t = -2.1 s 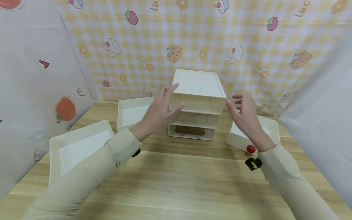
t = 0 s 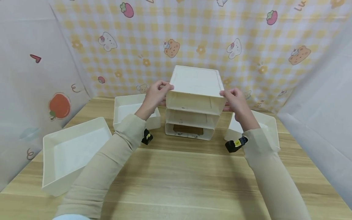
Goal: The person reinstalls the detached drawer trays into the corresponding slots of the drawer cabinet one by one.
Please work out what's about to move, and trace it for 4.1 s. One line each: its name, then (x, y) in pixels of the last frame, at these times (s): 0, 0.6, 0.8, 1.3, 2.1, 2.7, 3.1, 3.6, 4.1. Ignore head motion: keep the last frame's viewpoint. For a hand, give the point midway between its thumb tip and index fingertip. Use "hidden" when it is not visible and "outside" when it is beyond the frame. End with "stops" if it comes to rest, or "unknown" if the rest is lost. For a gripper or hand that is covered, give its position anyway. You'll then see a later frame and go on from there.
left hand: (170, 85) (169, 87) (169, 88) (169, 90) (169, 89) (162, 94) (139, 104) (93, 126) (56, 142)
right hand: (222, 93) (223, 97) (223, 99) (224, 100) stops

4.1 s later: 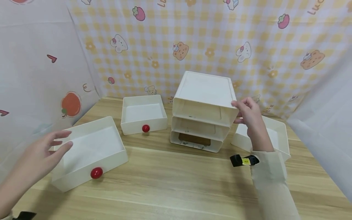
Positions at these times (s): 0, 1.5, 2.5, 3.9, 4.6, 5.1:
cream drawer tray with red knob: (91, 153) (91, 153) (87, 151) (147, 161) (179, 172) (192, 175)
left hand: (68, 139) (53, 165) (48, 159) (105, 164) (141, 165) (156, 166)

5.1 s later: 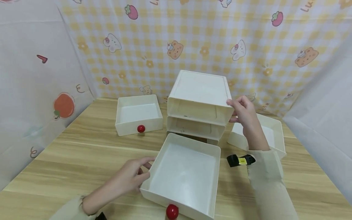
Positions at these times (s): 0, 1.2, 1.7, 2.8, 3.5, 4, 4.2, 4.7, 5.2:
cream drawer tray with red knob: (184, 176) (188, 164) (190, 157) (190, 153) stops
left hand: (150, 167) (157, 156) (161, 148) (164, 141) (176, 153) (187, 177) (189, 182) (188, 184) (188, 178)

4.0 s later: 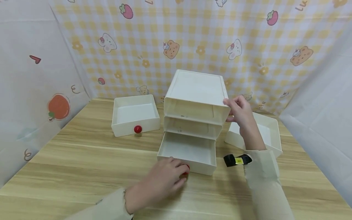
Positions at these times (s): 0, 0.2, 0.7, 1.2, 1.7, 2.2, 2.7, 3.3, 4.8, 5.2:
cream drawer tray with red knob: (188, 152) (188, 153) (188, 153) (188, 151) (188, 150) (188, 148) (188, 148) (188, 144) (189, 141) (189, 140)
left hand: (184, 177) (186, 183) (185, 184) (186, 178) (186, 174) (187, 171) (187, 167) (187, 159) (188, 154) (188, 154)

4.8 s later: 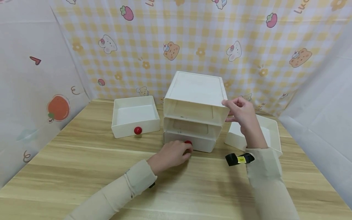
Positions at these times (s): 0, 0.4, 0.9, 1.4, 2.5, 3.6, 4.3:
cream drawer tray with red knob: (136, 116) (136, 116) (136, 116) (136, 116) (136, 117) (133, 118) (129, 122)
left hand: (188, 155) (189, 155) (172, 149) (128, 118) (110, 118) (106, 119) (100, 122)

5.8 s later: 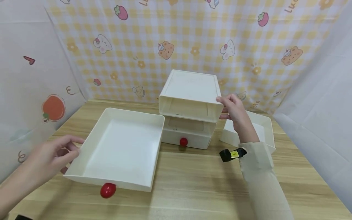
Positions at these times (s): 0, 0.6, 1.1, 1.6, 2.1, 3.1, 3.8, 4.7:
cream drawer tray with red knob: (121, 150) (153, 156) (176, 163) (180, 159) (181, 159) (182, 152) (184, 146) (186, 137)
left hand: (77, 148) (113, 150) (136, 154) (141, 151) (142, 152) (146, 145) (150, 136) (156, 122)

